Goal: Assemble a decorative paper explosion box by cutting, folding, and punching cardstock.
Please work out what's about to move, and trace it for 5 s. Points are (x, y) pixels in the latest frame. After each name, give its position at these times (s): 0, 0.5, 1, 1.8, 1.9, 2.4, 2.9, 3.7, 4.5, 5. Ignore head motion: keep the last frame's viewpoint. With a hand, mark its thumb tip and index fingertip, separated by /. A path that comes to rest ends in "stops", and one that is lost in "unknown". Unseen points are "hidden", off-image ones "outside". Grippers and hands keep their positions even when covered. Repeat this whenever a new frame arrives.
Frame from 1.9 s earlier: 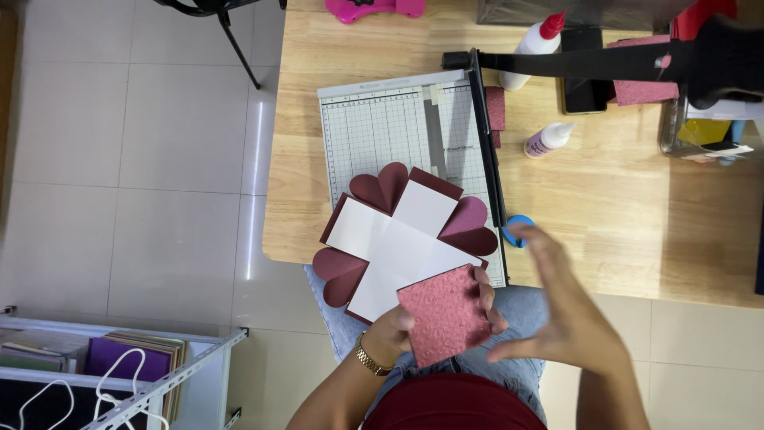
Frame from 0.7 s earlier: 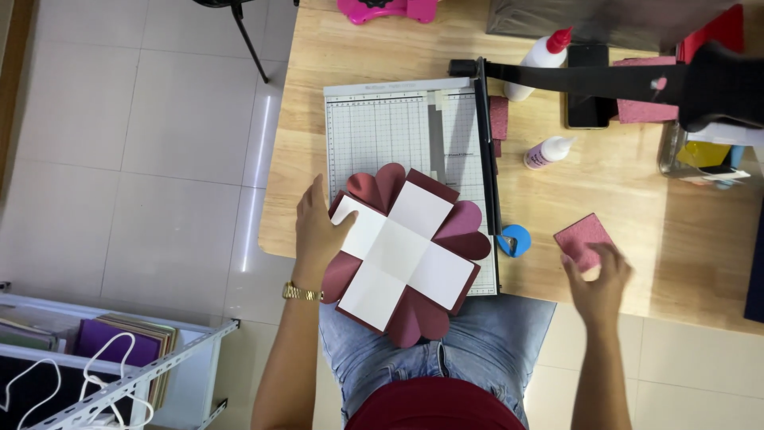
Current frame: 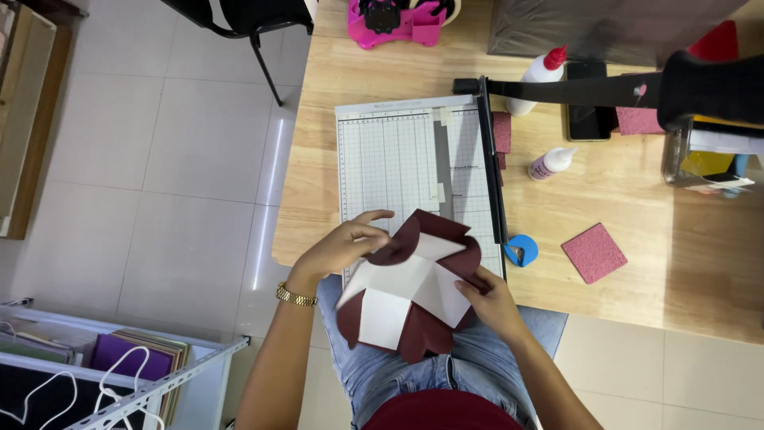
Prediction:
maroon and white paper explosion box: (408, 284) (420, 298) (403, 278) (422, 328) (424, 332) (398, 341) (394, 335) (395, 328) (407, 321) (458, 302)
blue corner punch: (521, 250) (521, 250) (521, 250) (575, 254) (562, 269) (553, 290) (547, 286) (543, 285) (616, 275) (580, 292)
left hand: (387, 238)/(397, 246) (431, 270)/(432, 249) (407, 231)/(411, 229) (482, 274)/(448, 286) (491, 283)/(455, 289) (492, 300)/(489, 265) (491, 299)/(502, 261) (488, 289)/(497, 255) (489, 270)/(485, 249) (488, 246)/(467, 251)
right hand: (453, 282)/(454, 261) (450, 244)/(450, 234) (575, 238)/(572, 232) (585, 256)/(587, 229) (578, 266)/(577, 238) (565, 290)/(566, 264) (558, 286)/(556, 260) (549, 290)/(550, 267) (640, 279)/(632, 266) (586, 304)/(586, 284)

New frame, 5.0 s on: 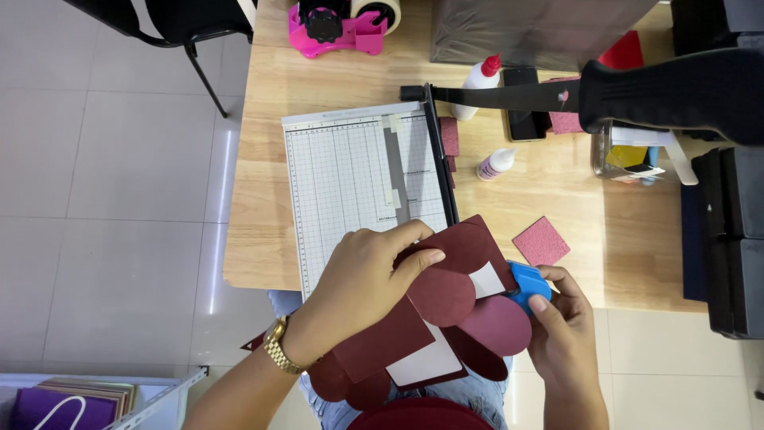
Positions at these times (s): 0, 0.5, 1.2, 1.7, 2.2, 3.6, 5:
maroon and white paper explosion box: (412, 313) (427, 285) (398, 308) (396, 302) (451, 267) (426, 341) (422, 346)
blue corner punch: (529, 287) (563, 286) (475, 295) (455, 272) (549, 247) (479, 344) (526, 256)
left hand: (439, 252)/(420, 259) (407, 221)/(400, 232) (431, 304)/(440, 232) (342, 278)/(364, 266) (337, 328)/(337, 310) (453, 305)/(444, 276) (477, 300)/(485, 194)
right hand: (534, 297)/(534, 278) (590, 298)/(562, 287) (503, 294)/(479, 277) (482, 273)/(468, 257) (579, 258)/(563, 235) (507, 365)/(507, 327) (543, 247)/(541, 223)

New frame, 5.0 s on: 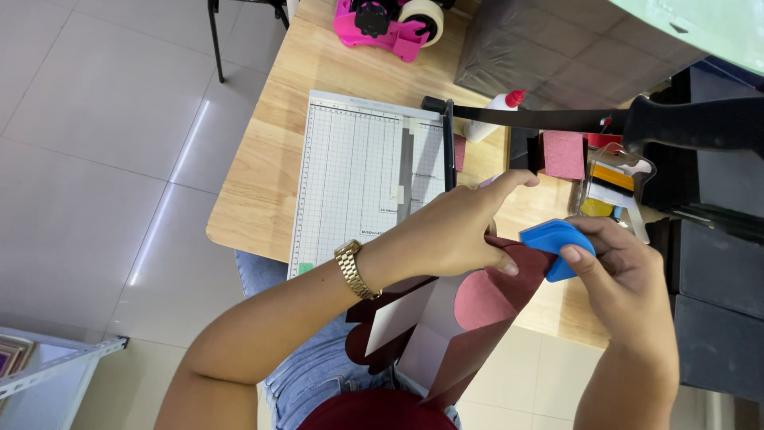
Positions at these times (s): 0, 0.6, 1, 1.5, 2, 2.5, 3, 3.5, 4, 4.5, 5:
maroon and white paper explosion box: (448, 313) (450, 327) (466, 322) (460, 322) (457, 316) (449, 314) (464, 307) (450, 246) (421, 259) (410, 304) (420, 297)
blue corner punch: (557, 247) (568, 246) (578, 234) (567, 237) (565, 233) (553, 235) (607, 250) (539, 328) (508, 306) (509, 305) (493, 313)
left hand: (511, 276)/(536, 186) (516, 276)/(533, 189) (532, 266)/(534, 187) (527, 267)/(540, 174) (523, 260)/(541, 174) (512, 260)/(539, 179) (516, 244)/(536, 174) (384, 172)/(380, 154) (334, 193)/(333, 177) (288, 189)/(370, 155) (406, 260)/(440, 223)
right hand: (566, 247)/(563, 229) (580, 233)/(572, 217) (590, 219)/(577, 205) (572, 227)/(565, 217) (572, 223)/(564, 213) (561, 225)/(555, 220) (639, 242)/(606, 232) (566, 323)/(530, 306) (532, 302)/(510, 288) (530, 297)/(509, 282) (512, 302)/(491, 289)

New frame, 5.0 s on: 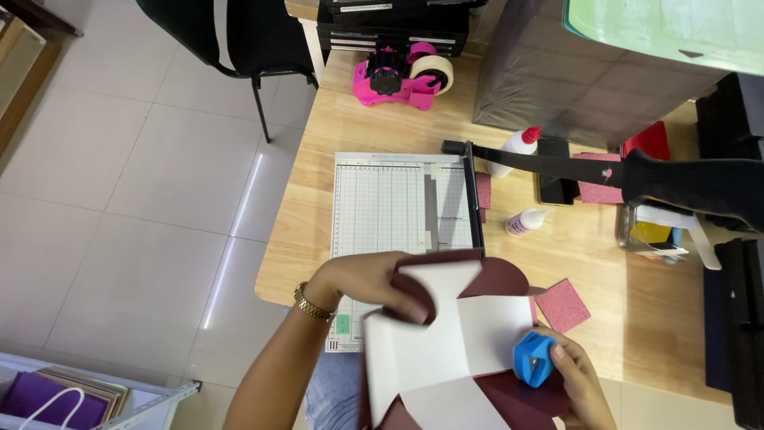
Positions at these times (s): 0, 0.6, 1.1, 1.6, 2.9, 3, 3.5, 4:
maroon and white paper explosion box: (448, 346) (420, 321) (450, 318) (459, 329) (459, 340) (463, 337) (462, 350) (449, 365)
blue corner punch: (534, 358) (571, 341) (577, 360) (553, 254) (599, 268) (643, 304) (534, 335) (564, 333)
left hand: (418, 318)/(454, 274) (423, 246)/(424, 257) (420, 244)/(422, 258) (438, 259)/(452, 256) (438, 272)/(452, 257) (429, 265)/(442, 245) (427, 298)/(474, 284) (477, 297)/(456, 304)
right hand: (553, 346)/(531, 331) (590, 346)/(570, 320) (611, 357)/(566, 343) (574, 264)/(568, 252) (632, 284)/(615, 256) (661, 302)/(617, 277) (573, 326)/(532, 313) (597, 337)/(556, 304)

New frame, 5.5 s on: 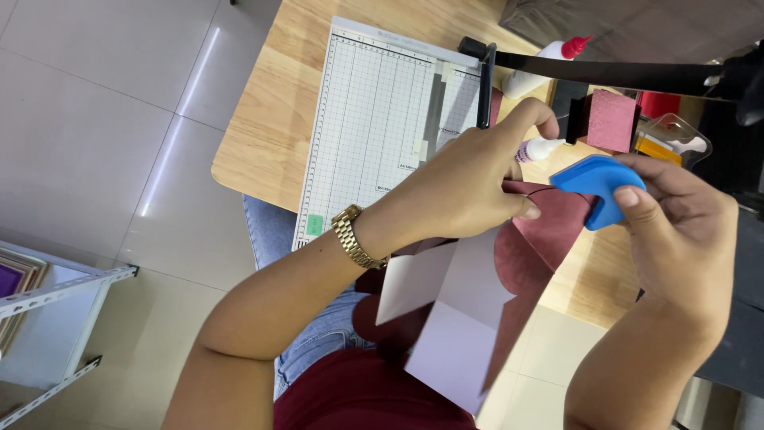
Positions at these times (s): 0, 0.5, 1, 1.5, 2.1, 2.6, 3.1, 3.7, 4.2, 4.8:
maroon and white paper explosion box: (472, 287) (454, 269) (460, 262) (466, 235) (474, 259) (450, 278) (465, 290) (455, 293) (448, 289) (439, 283)
blue corner punch: (599, 189) (583, 197) (625, 285) (510, 259) (532, 288) (675, 276) (633, 215) (606, 219) (592, 219) (574, 219)
left hand: (527, 210)/(546, 149) (513, 206)/(541, 150) (485, 163)/(493, 119) (474, 157)/(494, 101) (504, 230)/(515, 203) (505, 228)/(481, 230) (538, 238)/(511, 242) (530, 240)/(497, 242) (521, 239)/(484, 231) (512, 234)/(476, 230)
right hand: (619, 187)/(616, 158) (592, 203)/(596, 177) (650, 294)/(618, 266) (517, 274)/(520, 251) (550, 287)/(535, 259) (698, 292)/(671, 262) (659, 218)/(656, 189) (620, 226)/(617, 198) (603, 217)/(593, 198) (585, 224)/(578, 205)

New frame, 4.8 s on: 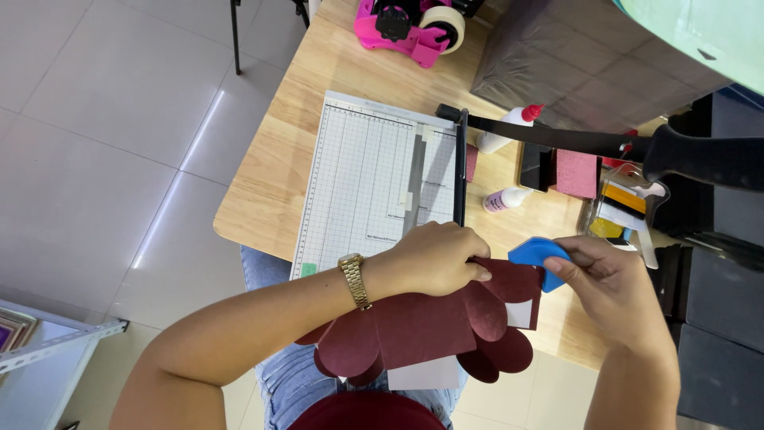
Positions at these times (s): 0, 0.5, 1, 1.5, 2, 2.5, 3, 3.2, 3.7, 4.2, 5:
maroon and white paper explosion box: (424, 322) (449, 292) (495, 285) (493, 282) (503, 296) (472, 311) (441, 312) (440, 308) (470, 333) (469, 332) (464, 307)
blue corner punch: (541, 260) (616, 299) (564, 326) (552, 320) (531, 364) (517, 366) (456, 355) (474, 352) (560, 251) (562, 244) (547, 222)
left hand: (487, 275)/(454, 272) (485, 222)/(478, 225) (471, 209)/(463, 223) (488, 225)/(499, 207) (503, 258)/(530, 229) (507, 287)/(525, 272) (479, 264)/(489, 261) (479, 251)/(491, 255) (521, 261)/(528, 222) (521, 257)/(526, 207) (516, 230)/(518, 182)
right hand: (550, 264)/(543, 248) (645, 294)/(605, 275) (596, 328)/(572, 303) (577, 328)/(562, 298) (555, 374)/(522, 345) (539, 371)/(500, 350) (469, 359)/(444, 340) (492, 361)/(470, 332) (580, 249)/(569, 231) (573, 238)/(561, 224) (567, 209)/(551, 212)

